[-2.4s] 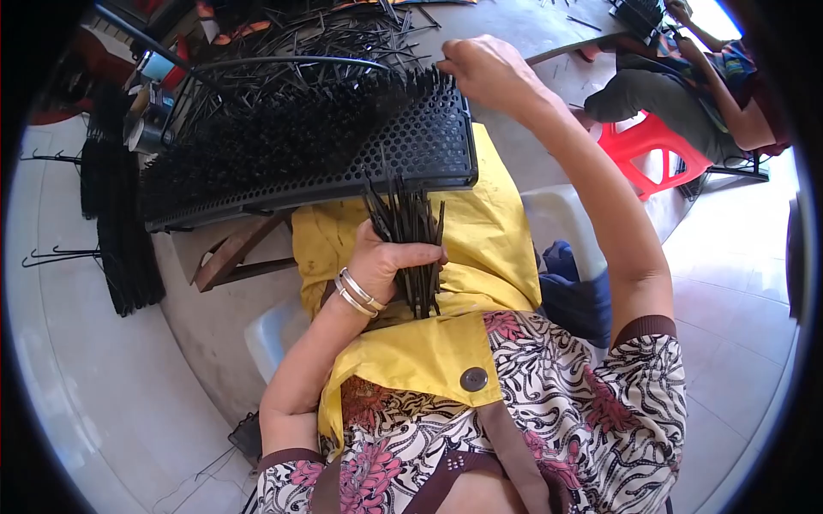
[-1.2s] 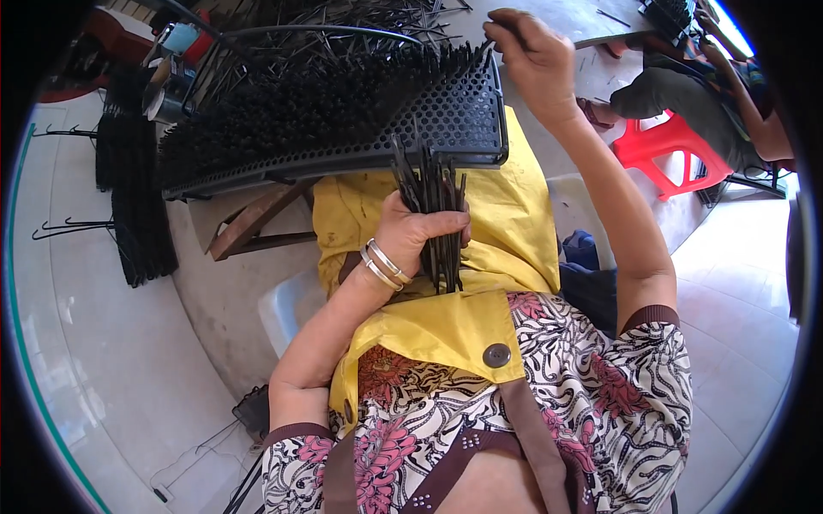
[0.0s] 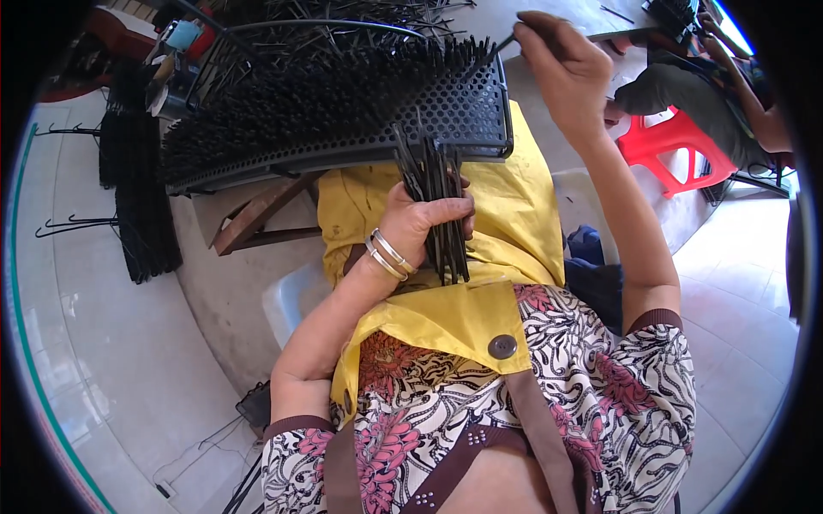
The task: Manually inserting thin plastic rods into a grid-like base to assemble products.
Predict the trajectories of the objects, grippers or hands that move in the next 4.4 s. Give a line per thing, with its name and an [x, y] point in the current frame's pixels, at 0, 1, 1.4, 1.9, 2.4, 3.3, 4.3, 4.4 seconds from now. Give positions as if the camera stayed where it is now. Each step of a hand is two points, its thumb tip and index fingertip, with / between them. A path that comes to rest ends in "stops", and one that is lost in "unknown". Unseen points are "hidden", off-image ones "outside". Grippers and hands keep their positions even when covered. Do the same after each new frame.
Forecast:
bundle of thin black plastic rods: [437, 206] [438, 203] [462, 210] [442, 206] [448, 214] [429, 196] stops
thin black plastic rod: hidden hidden [462, 140] [488, 47] [476, 45] hidden hidden hidden
thin black plastic rod: hidden hidden hidden hidden hidden [442, 166] [500, 51] [494, 45]
left hand: [468, 203]/[462, 185] [470, 208]/[464, 190] [486, 235]/[491, 207] [473, 215]/[469, 193] [474, 227]/[474, 205] [459, 202]/[456, 181] [462, 204]/[452, 187] [460, 207]/[453, 187]
right hand: [518, 34]/[518, 20] [453, 68]/[446, 53] [467, 108]/[463, 110] [511, 28]/[508, 26] [478, 23]/[489, 23] [455, 165]/[451, 156] [516, 32]/[528, 21] [501, 30]/[512, 17]

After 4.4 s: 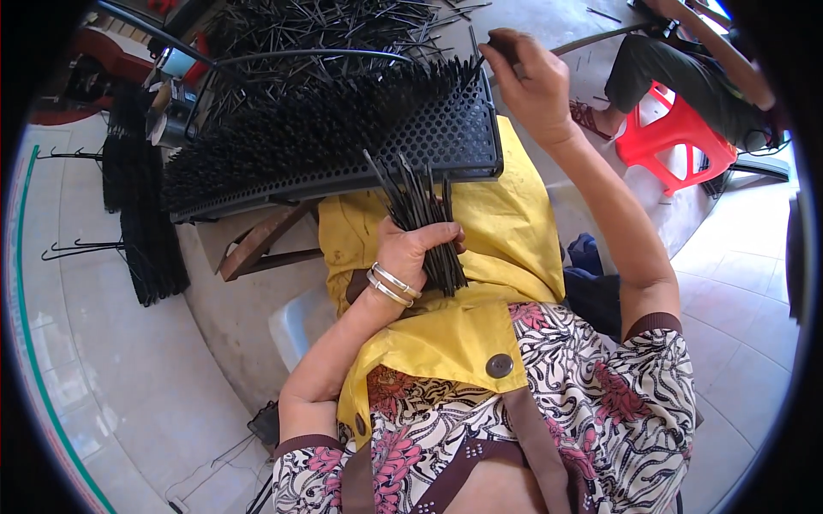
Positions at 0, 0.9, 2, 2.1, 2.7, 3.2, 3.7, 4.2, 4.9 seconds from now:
bundle of thin black plastic rods: [423, 224] [432, 221] [443, 241] [447, 241] [440, 213] [433, 212] [430, 216] [431, 210] [431, 208]
thin black plastic rod: [478, 64] [448, 64] hidden hidden hidden hidden hidden hidden hidden
thin black plastic rod: hidden hidden [500, 204] [515, 173] [497, 71] [466, 60] [464, 77] hidden hidden
thin black plastic rod: hidden hidden hidden hidden hidden hidden hidden [467, 203] [465, 61]
left hand: [455, 229]/[447, 209] [458, 225]/[450, 207] [462, 252]/[464, 234] [467, 254]/[468, 241] [470, 222]/[468, 221] [468, 219]/[461, 215] [464, 221]/[457, 215] [463, 214]/[459, 197] [461, 212]/[455, 203]
right hand: [485, 48]/[495, 34] [458, 81]/[458, 70] [509, 163]/[511, 152] [535, 136]/[536, 127] [516, 48]/[525, 34] [468, 54]/[470, 45] [471, 86]/[474, 70] [471, 179]/[472, 165] [474, 68]/[469, 54]

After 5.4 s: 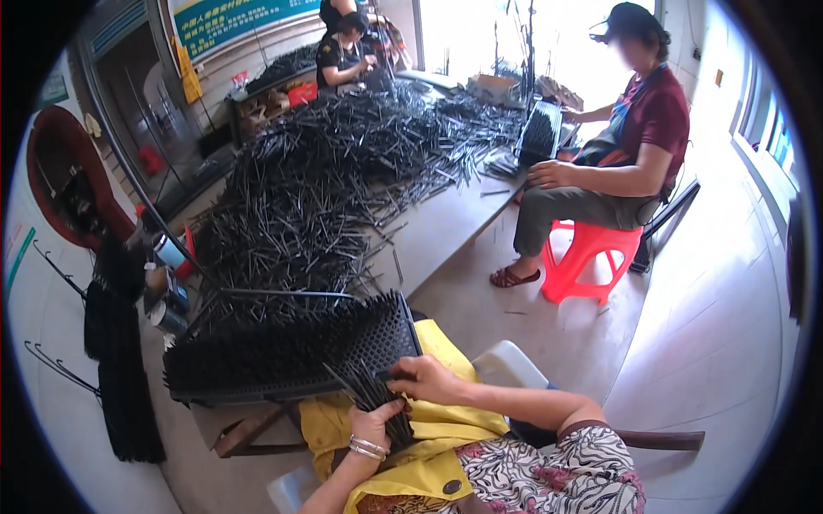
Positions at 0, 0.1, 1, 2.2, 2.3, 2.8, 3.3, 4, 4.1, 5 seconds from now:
bundle of thin black plastic rods: [381, 405] [379, 403] [377, 407] [381, 412] [382, 412] [382, 407] [385, 409] [389, 412] [391, 411] [396, 410]
thin black plastic rod: hidden hidden [425, 329] [386, 292] [382, 295] hidden hidden hidden hidden hidden
thin black plastic rod: hidden hidden hidden hidden hidden [399, 402] [403, 293] [387, 297] hidden hidden
left hand: [400, 401]/[396, 394] [400, 401]/[396, 391] [399, 407]/[394, 403] [406, 412]/[396, 405] [406, 412]/[397, 404] [407, 409]/[399, 400] [411, 408]/[408, 407] [415, 413]/[411, 412] [416, 414]/[412, 413] [422, 413]/[417, 415]
right hand: [391, 386]/[393, 376] [393, 387]/[392, 377] [432, 312]/[432, 305] [388, 288]/[387, 279] [388, 296]/[384, 285] [401, 392]/[399, 384] [413, 278]/[416, 268] [389, 304]/[389, 290] [390, 320]/[388, 305] [391, 282]/[393, 279]

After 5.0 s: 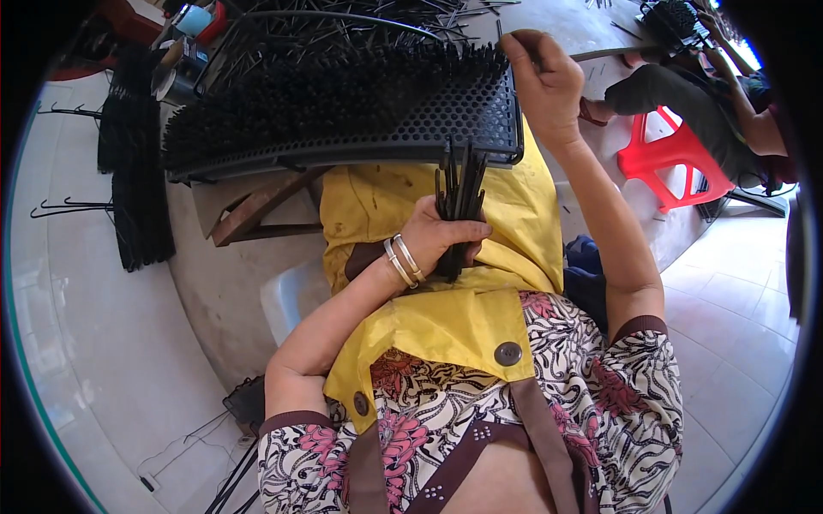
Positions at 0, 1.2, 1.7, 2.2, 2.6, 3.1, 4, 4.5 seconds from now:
small bunch of black plastic rods: hidden [490, 63] [476, 63] [446, 53] [442, 52] [437, 60] hidden hidden
left hand: [489, 229]/[481, 230] [481, 226]/[474, 219] [480, 224]/[473, 217] stops
right hand: [507, 42]/[509, 40] [520, 39]/[515, 43] [495, 56]/[494, 52] [453, 51]/[458, 44] [444, 54]/[457, 50] [433, 67]/[461, 66] [457, 88]/[481, 81] [482, 146]/[483, 151]

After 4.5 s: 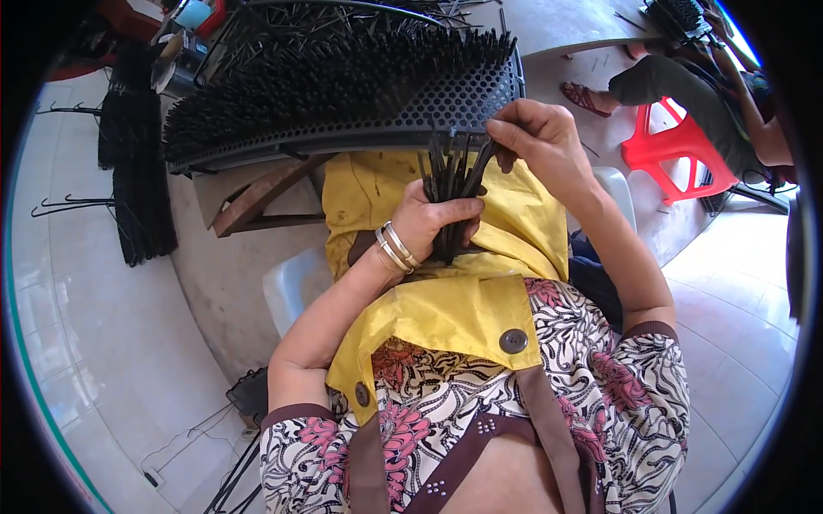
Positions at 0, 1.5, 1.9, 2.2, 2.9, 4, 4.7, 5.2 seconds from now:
bundle of thin black plastic rods: [450, 199] [428, 195] [432, 201] [432, 200] [431, 197] [439, 199] [443, 206] [435, 203]
small bunch of black plastic rods: [480, 167] [541, 80] [524, 61] [510, 55] [467, 40] [475, 44] hidden hidden
thin black plastic rod: hidden hidden hidden hidden hidden hidden [481, 151] [516, 50]
left hand: [481, 205]/[478, 199] [461, 197]/[456, 184] [465, 200]/[460, 191] [465, 197]/[461, 191] [461, 198]/[459, 185] [463, 203]/[465, 187] [473, 208]/[474, 203] [459, 200]/[462, 182]
right hand: [486, 132]/[487, 137] [564, 66]/[556, 69] [551, 45]/[549, 42] [535, 39]/[532, 34] [475, 45]/[477, 33] [480, 48]/[490, 42] [499, 122]/[496, 115] [525, 43]/[525, 27]

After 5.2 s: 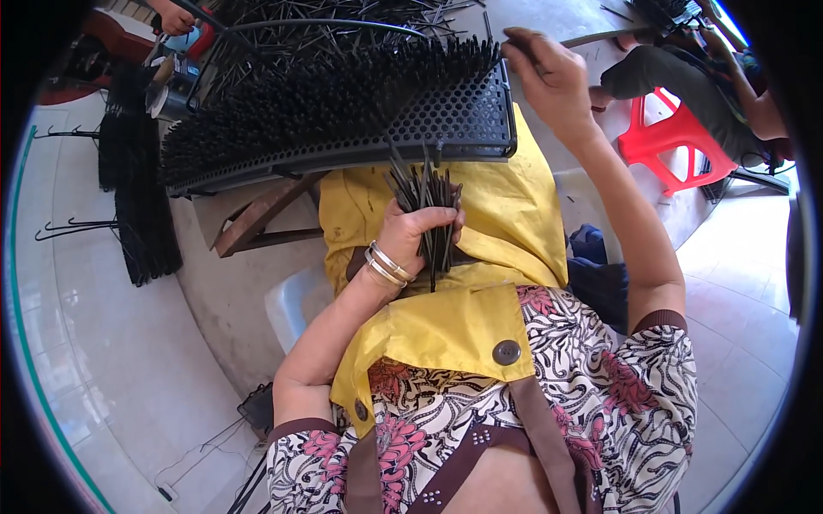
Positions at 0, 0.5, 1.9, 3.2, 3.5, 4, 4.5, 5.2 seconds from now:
bundle of thin black plastic rods: [428, 215] [424, 207] [445, 220] [444, 220] [449, 221] [448, 222] [447, 219] [441, 217]
thin black plastic rod: hidden hidden hidden [487, 207] [532, 68] [493, 50] hidden hidden
left hand: [451, 210]/[453, 192] [451, 202]/[443, 185] [467, 228]/[466, 210] [469, 218]/[469, 205] [471, 220]/[470, 211] [471, 226]/[469, 215] [471, 223]/[467, 212] [470, 217]/[465, 208]
right hand: [506, 47]/[505, 30] [468, 107]/[470, 92] [496, 52]/[501, 45] [499, 170]/[501, 168] [555, 55]/[561, 49] [496, 54]/[498, 43] [489, 166]/[491, 147] [543, 81]/[545, 67]

